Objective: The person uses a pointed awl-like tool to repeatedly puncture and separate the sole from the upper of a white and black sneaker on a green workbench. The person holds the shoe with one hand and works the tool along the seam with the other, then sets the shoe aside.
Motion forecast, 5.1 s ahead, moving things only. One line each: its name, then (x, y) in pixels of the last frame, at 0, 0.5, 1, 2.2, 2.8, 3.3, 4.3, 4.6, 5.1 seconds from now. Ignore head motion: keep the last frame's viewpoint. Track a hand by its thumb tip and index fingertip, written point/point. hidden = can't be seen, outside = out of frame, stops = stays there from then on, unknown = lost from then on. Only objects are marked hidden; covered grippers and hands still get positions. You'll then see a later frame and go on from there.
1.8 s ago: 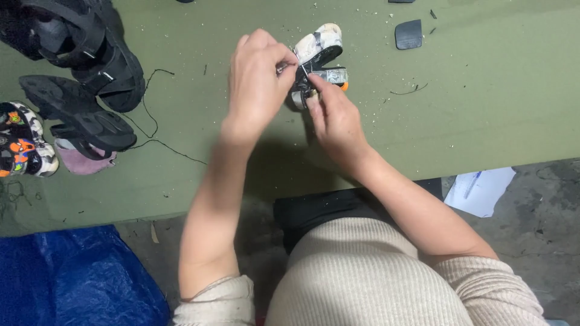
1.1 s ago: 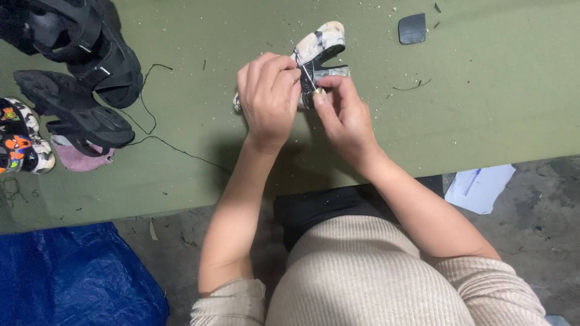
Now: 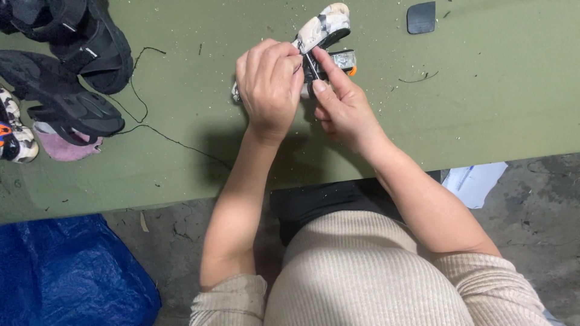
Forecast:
white and black patterned shoe: (304, 53) (305, 52) (304, 52) (306, 50) (304, 51) (305, 55) (308, 68) (308, 74) (307, 75)
awl with wooden handle: (318, 80) (318, 77) (318, 75) (322, 78) (318, 81) (342, 65) (327, 92) (332, 98) (336, 96)
left hand: (289, 56)/(296, 62) (290, 53)/(296, 61) (287, 48)/(293, 57) (289, 47)/(293, 55) (288, 50)/(291, 57) (289, 52)/(290, 58) (285, 56)/(290, 55) (286, 56)/(290, 51) (281, 52)/(286, 48)
right hand: (317, 84)/(317, 48) (316, 82)/(314, 47) (318, 80)/(313, 41) (328, 91)/(309, 40) (316, 94)/(313, 62) (334, 73)/(335, 49) (331, 105)/(329, 71) (336, 109)/(333, 75) (341, 110)/(335, 79)

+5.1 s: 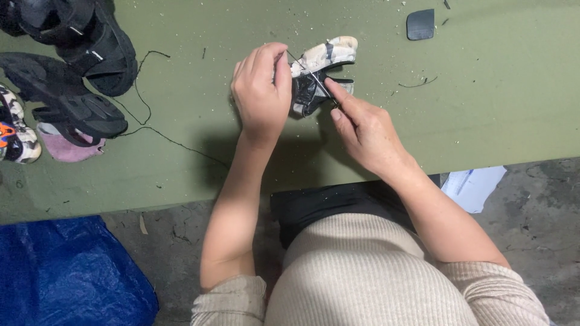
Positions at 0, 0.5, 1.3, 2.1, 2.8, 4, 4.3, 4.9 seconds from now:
white and black patterned shoe: (304, 78) (302, 66) (298, 66) (304, 74) (306, 70) (314, 72) stops
awl with wooden handle: (332, 99) (335, 88) (335, 89) (338, 97) (338, 97) (337, 92) (335, 92) (334, 87)
left hand: (278, 55)/(283, 51) (283, 47)/(287, 42) (296, 74)/(293, 55) (305, 73)/(300, 54) (310, 67)/(301, 44) (307, 73)/(297, 53) (308, 73)/(299, 56) (310, 73)/(302, 53)
right hand: (337, 112)/(331, 82) (339, 102)/(333, 67) (338, 99)/(334, 67) (341, 107)/(334, 74) (339, 107)/(332, 72) (338, 102)/(331, 68) (337, 98)/(334, 70) (337, 91)/(332, 65)

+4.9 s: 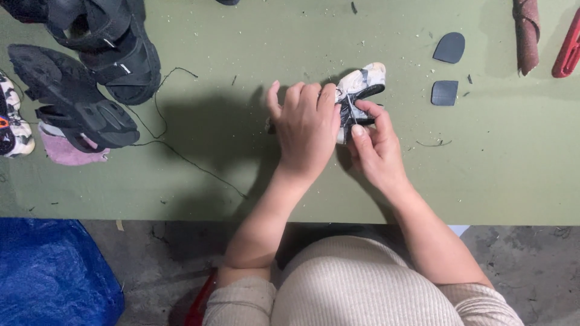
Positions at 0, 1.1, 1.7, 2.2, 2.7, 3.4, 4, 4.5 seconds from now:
awl with wooden handle: (355, 123) (363, 125) (367, 127) (355, 118) (355, 120) (358, 119) stops
left hand: (334, 106)/(331, 88) (333, 104)/(330, 87) (332, 106)/(331, 87) (332, 102)/(330, 86) (333, 102)/(330, 86) (334, 98)/(330, 82) (330, 89)/(328, 84) (331, 88)/(329, 84)
right hand: (358, 128)/(357, 103) (365, 134)/(351, 100) (373, 135)/(354, 108) (356, 131)/(352, 99) (354, 128)/(353, 101) (359, 123)/(351, 95) stops

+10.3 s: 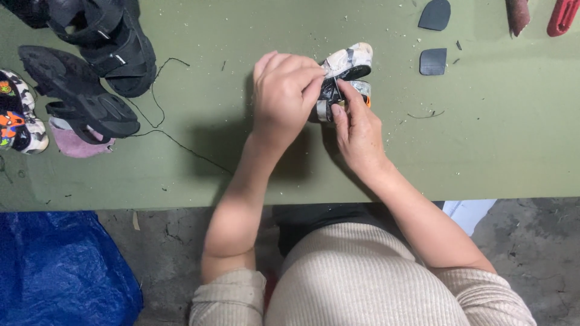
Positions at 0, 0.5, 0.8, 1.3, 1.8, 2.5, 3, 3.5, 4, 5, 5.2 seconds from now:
awl with wooden handle: (341, 101) (339, 99) (338, 98) (339, 97) (339, 100) (342, 98) (341, 102) (341, 100) (341, 102) (367, 108) (363, 109)
left hand: (320, 75)/(324, 77) (315, 42)/(321, 55) (303, 56)/(313, 69) (317, 70)/(319, 77) (321, 74)/(318, 85) (322, 70)/(321, 84) (325, 71)/(322, 82) (325, 72)/(320, 81) (325, 69)/(322, 76) stops
right hand: (337, 108)/(340, 85) (337, 107)/(338, 83) (336, 105)/(339, 82) (336, 105)/(336, 82) (345, 104)/(353, 106) (342, 103)/(336, 80) (341, 108)/(339, 77) (343, 110)/(336, 75) (341, 108)/(339, 72) (356, 115)/(356, 85) (356, 118)/(352, 89)

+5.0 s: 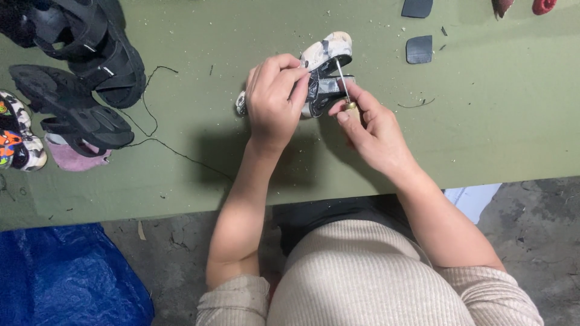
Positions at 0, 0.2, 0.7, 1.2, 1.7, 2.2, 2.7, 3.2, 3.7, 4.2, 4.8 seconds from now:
awl with wooden handle: (350, 105) (346, 106) (336, 99) (335, 98) (333, 97) (333, 96) (331, 95) (327, 96) stops
left hand: (304, 70)/(303, 74) (303, 71)/(304, 77) (300, 68)/(302, 72) (288, 75)/(307, 64) (306, 79)/(301, 63) stops
right hand: (340, 113)/(338, 83) (339, 115)/(334, 87) (339, 119)/(333, 89) (338, 118)/(333, 87) (336, 116)/(333, 86) (337, 116)/(334, 86) (334, 115)/(332, 84) (326, 112)/(327, 81) (323, 109)/(326, 80) (322, 103)/(325, 77) (321, 102)/(324, 79)

